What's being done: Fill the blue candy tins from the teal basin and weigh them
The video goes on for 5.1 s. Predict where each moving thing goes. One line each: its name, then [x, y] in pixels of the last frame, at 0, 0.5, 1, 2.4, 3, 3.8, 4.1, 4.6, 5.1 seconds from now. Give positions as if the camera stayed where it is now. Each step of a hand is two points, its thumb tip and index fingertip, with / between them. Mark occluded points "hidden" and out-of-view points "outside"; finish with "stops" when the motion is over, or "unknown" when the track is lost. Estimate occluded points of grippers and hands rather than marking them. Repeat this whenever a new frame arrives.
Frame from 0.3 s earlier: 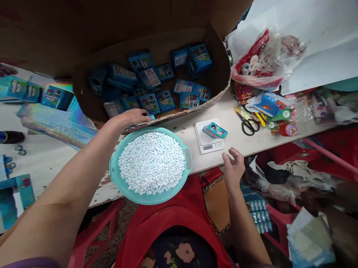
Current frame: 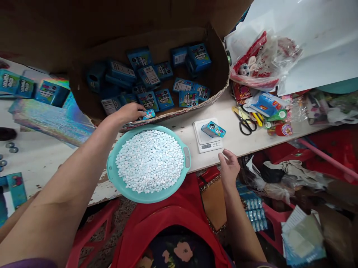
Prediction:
blue candy tin: [213, 130] [214, 131] [191, 153] [60, 164] [56, 164] [56, 164] [56, 164] hidden hidden
blue candy tin: [148, 115] [145, 117] [145, 117] [142, 118] [147, 101] [188, 134] [189, 133] [168, 170] [163, 173]
left hand: [147, 113]/[146, 112] [143, 108]/[142, 107] [167, 132]/[179, 135] [70, 166]/[64, 173] [147, 154]/[143, 148] [139, 144]/[144, 145] [137, 141]/[142, 145] [131, 147]/[133, 156] [132, 151]/[137, 159]
right hand: [220, 154]/[223, 151] [212, 137]/[224, 129] [192, 159]/[194, 147] [146, 121]/[137, 114] [150, 97]/[149, 97] [188, 132]/[190, 128] [185, 135]/[193, 128] [157, 179]/[165, 164] [150, 180]/[158, 166]

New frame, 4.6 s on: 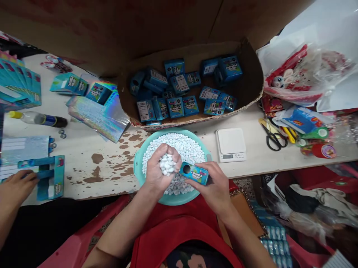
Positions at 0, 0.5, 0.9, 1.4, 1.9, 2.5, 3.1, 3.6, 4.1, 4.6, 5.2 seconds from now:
blue candy tin: [195, 173] [189, 176] [189, 176] [190, 174] [188, 175] [191, 175] [204, 176] [188, 179] [186, 176] stops
left hand: [169, 146]/[168, 155] [171, 149]/[172, 157] [171, 149]/[174, 160] [175, 150]/[176, 157] [174, 153]/[178, 158] [163, 154]/[171, 157] [188, 156]/[184, 157] [167, 154]/[171, 158] [167, 152]/[168, 163] [170, 152]/[170, 163] [163, 153]/[162, 166]
right hand: [186, 180]/[195, 167] [179, 180]/[187, 168] [180, 181]/[187, 168] [179, 182]/[188, 168] [177, 181]/[186, 168] [184, 185]/[193, 169] [197, 183]/[205, 170] [180, 184]/[186, 170] [175, 182]/[182, 168] [175, 182]/[182, 167] [175, 183]/[182, 170]

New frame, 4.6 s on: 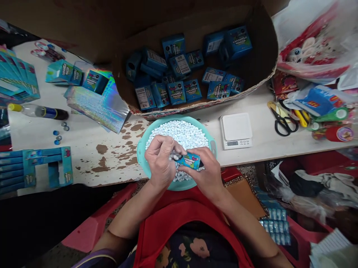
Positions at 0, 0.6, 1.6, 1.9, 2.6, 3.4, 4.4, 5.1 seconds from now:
blue candy tin: [189, 161] [188, 163] [192, 159] [190, 160] [253, 129] [247, 125] [250, 126] [218, 151]
left hand: [171, 136]/[173, 148] [164, 136]/[164, 151] [158, 129]/[167, 150] [162, 137]/[173, 152] [191, 140]/[188, 134] [185, 140]/[184, 140] [179, 139]/[179, 138] [203, 151]/[212, 154]
right hand: [178, 167]/[185, 153] [179, 168]/[185, 155] [183, 167]/[191, 151] [180, 167]/[188, 151] [249, 132]/[261, 126] [266, 150]/[266, 149] [252, 132]/[264, 123] [217, 157]/[221, 145]

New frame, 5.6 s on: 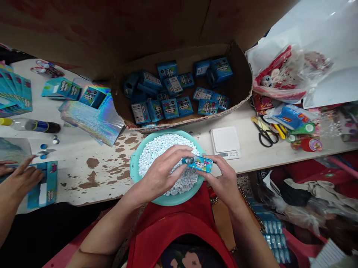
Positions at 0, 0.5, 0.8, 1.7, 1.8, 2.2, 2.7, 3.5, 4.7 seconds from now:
blue candy tin: [197, 163] [94, 156] [85, 158] [90, 161] stops
blue candy tin: [208, 107] [207, 108] [206, 108] [224, 161] [226, 166] [222, 174] [223, 173] [189, 176] [187, 177]
left hand: [187, 166]/[197, 157] [102, 155]/[89, 158] [95, 156]/[100, 155] [180, 152]/[172, 147] [180, 151]/[173, 147] [179, 152]/[175, 152] [164, 139]/[170, 149] [170, 156]/[172, 160] [176, 154]/[175, 160]
right hand: [199, 170]/[202, 159] [204, 101]/[211, 95] [196, 97]/[207, 96] [228, 164]/[225, 163] [227, 170]/[227, 169] [225, 176]/[229, 168] [218, 178]/[223, 171] [184, 185]/[188, 173] [181, 184]/[184, 172]

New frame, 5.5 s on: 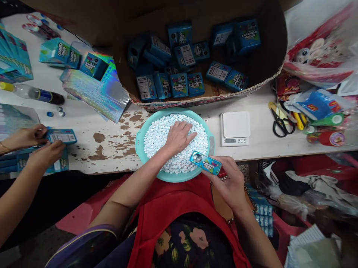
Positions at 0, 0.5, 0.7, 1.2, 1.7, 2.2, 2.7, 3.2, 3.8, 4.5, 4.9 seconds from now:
blue candy tin: [205, 163] [204, 162] [196, 163] [191, 162] [193, 161] [189, 158] [181, 158] [181, 153] [200, 157] [189, 157] [232, 151]
left hand: [195, 134]/[194, 129] [186, 134]/[182, 140] [182, 138]/[184, 142] [179, 135]/[177, 146] [177, 136]/[177, 145] [179, 136]/[179, 143] [162, 143]/[164, 148] [156, 144]/[162, 152] [188, 139]/[183, 143] [165, 129]/[169, 148] [186, 136]/[183, 133]
right hand: [206, 170]/[209, 159] [205, 169]/[207, 159] [196, 168]/[199, 159] [190, 167]/[193, 156] [191, 166]/[192, 155] [194, 165]/[194, 154] [187, 162]/[185, 149] [183, 160]/[187, 147] [201, 165]/[206, 152] [189, 162]/[190, 150] [232, 158]/[242, 149]

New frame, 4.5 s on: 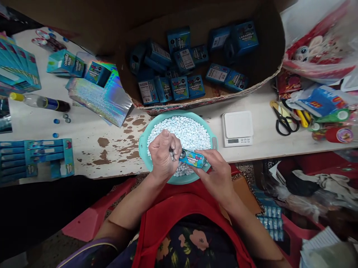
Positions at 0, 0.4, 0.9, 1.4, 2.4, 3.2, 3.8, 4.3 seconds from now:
blue candy tin: [192, 159] [236, 151] [248, 123] [248, 123] [172, 137] [115, 138] [83, 138] [83, 138]
blue candy tin: [180, 88] [180, 88] [180, 88] [180, 88] [180, 88] [182, 94] [230, 123] [218, 121]
left hand: [169, 130]/[173, 150] [189, 138]/[186, 134] [185, 134]/[185, 132] [186, 132]/[187, 132] [172, 143]/[164, 129] unknown
right hand: [192, 163]/[194, 151] [237, 158]/[246, 148] [256, 135]/[271, 129] [263, 151]/[266, 150] [189, 136]/[189, 108] [185, 92]/[185, 83] [230, 125]/[242, 115] [226, 118]/[223, 106]

